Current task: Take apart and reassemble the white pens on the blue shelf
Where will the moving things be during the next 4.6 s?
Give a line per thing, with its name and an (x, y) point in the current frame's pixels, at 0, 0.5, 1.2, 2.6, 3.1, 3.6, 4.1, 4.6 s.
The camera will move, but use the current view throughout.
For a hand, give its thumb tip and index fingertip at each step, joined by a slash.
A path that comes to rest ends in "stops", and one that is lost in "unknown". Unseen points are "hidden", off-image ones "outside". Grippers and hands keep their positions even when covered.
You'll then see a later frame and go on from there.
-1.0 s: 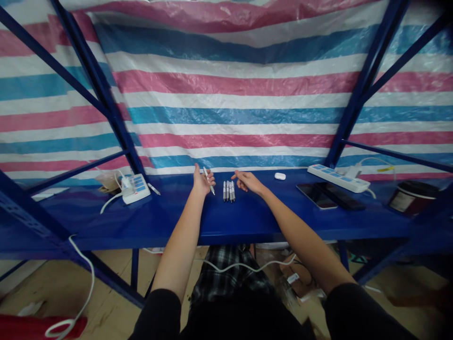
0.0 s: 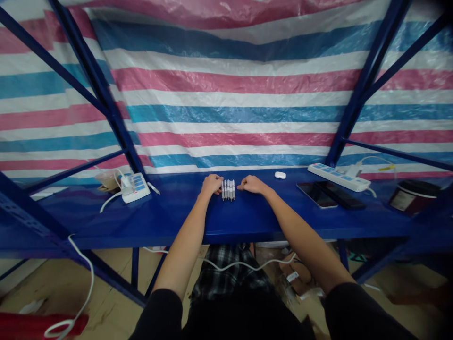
white pen: (234, 190) (240, 190) (233, 175) (232, 176) (233, 177) (232, 177) (227, 177) (224, 176)
left hand: (223, 178)/(222, 181) (224, 179)/(223, 182) (236, 177)/(238, 173) (236, 178)/(238, 177) (235, 179)/(238, 176) (233, 180)/(236, 178) (230, 179)/(232, 178) (229, 176)/(229, 178)
right hand: (236, 189)/(242, 191) (238, 186)/(246, 191) (237, 174)/(238, 177) (237, 177)/(239, 173) (237, 177)/(239, 173) (236, 178)/(238, 178) (241, 178)/(239, 174) (246, 173)/(244, 173)

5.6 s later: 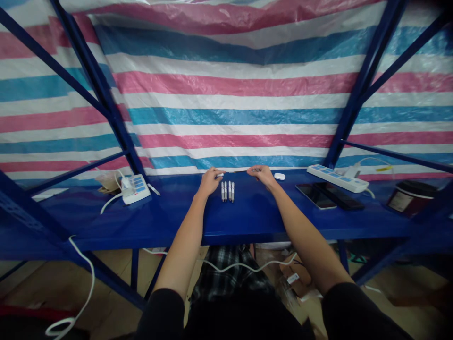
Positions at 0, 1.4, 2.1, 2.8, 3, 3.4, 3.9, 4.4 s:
white pen: (220, 176) (228, 179) (226, 177) (226, 177) (227, 177) (230, 180) stops
left hand: (222, 177)/(226, 172) (233, 181)/(234, 178) (229, 179)/(231, 176) (229, 179)/(231, 176) (229, 179)/(231, 177) (233, 182)/(236, 180) stops
right hand: (246, 171)/(247, 172) (237, 176)/(239, 177) (245, 172)/(244, 172) (245, 176)/(243, 174) (244, 178)/(242, 176) (238, 182)/(237, 178) (235, 182)/(236, 181) (236, 179)/(237, 183)

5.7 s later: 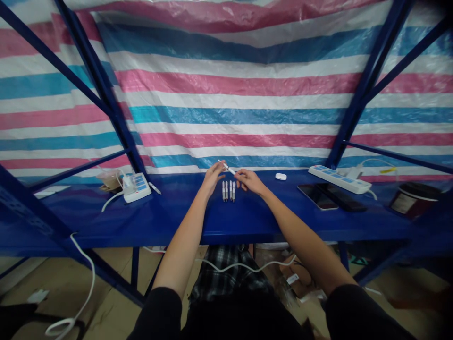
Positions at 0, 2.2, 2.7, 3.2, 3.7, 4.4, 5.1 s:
white pen: (230, 170) (222, 194) stops
white pen: (234, 192) hidden (235, 177) (234, 179) (234, 177) (232, 179) (229, 178)
left hand: (226, 163)/(226, 161) (222, 180)/(221, 181) (235, 176)/(237, 177) (237, 181)/(239, 181) (236, 180)/(238, 178) (234, 180)/(237, 179) (230, 179)/(234, 179)

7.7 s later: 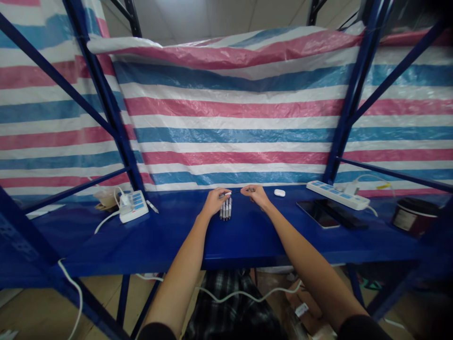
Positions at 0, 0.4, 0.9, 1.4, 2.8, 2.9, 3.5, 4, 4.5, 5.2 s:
right hand: (240, 191)/(241, 192) (238, 194)/(240, 196) (238, 196)/(239, 195) (239, 194)/(240, 196) (241, 196)/(242, 192) (240, 197)/(241, 193) (236, 199)/(236, 196) (235, 198)/(236, 197) (234, 198)/(235, 198) (234, 199)/(235, 201)

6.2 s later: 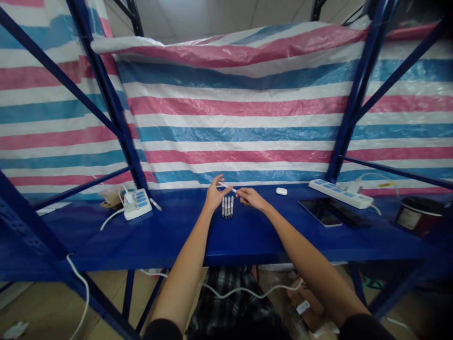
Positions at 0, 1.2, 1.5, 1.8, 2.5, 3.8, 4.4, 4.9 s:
white pen: (228, 187) (222, 203) (221, 205) (221, 212) stops
white pen: (232, 207) (232, 207) (232, 205) (240, 203) (234, 193) stops
right hand: (236, 191)/(237, 197) (231, 205)/(230, 205) (231, 206)/(233, 208) (239, 206)/(240, 203) (238, 192)/(239, 194) (237, 192)/(239, 190) (238, 195)/(238, 194) (240, 196)/(238, 193)

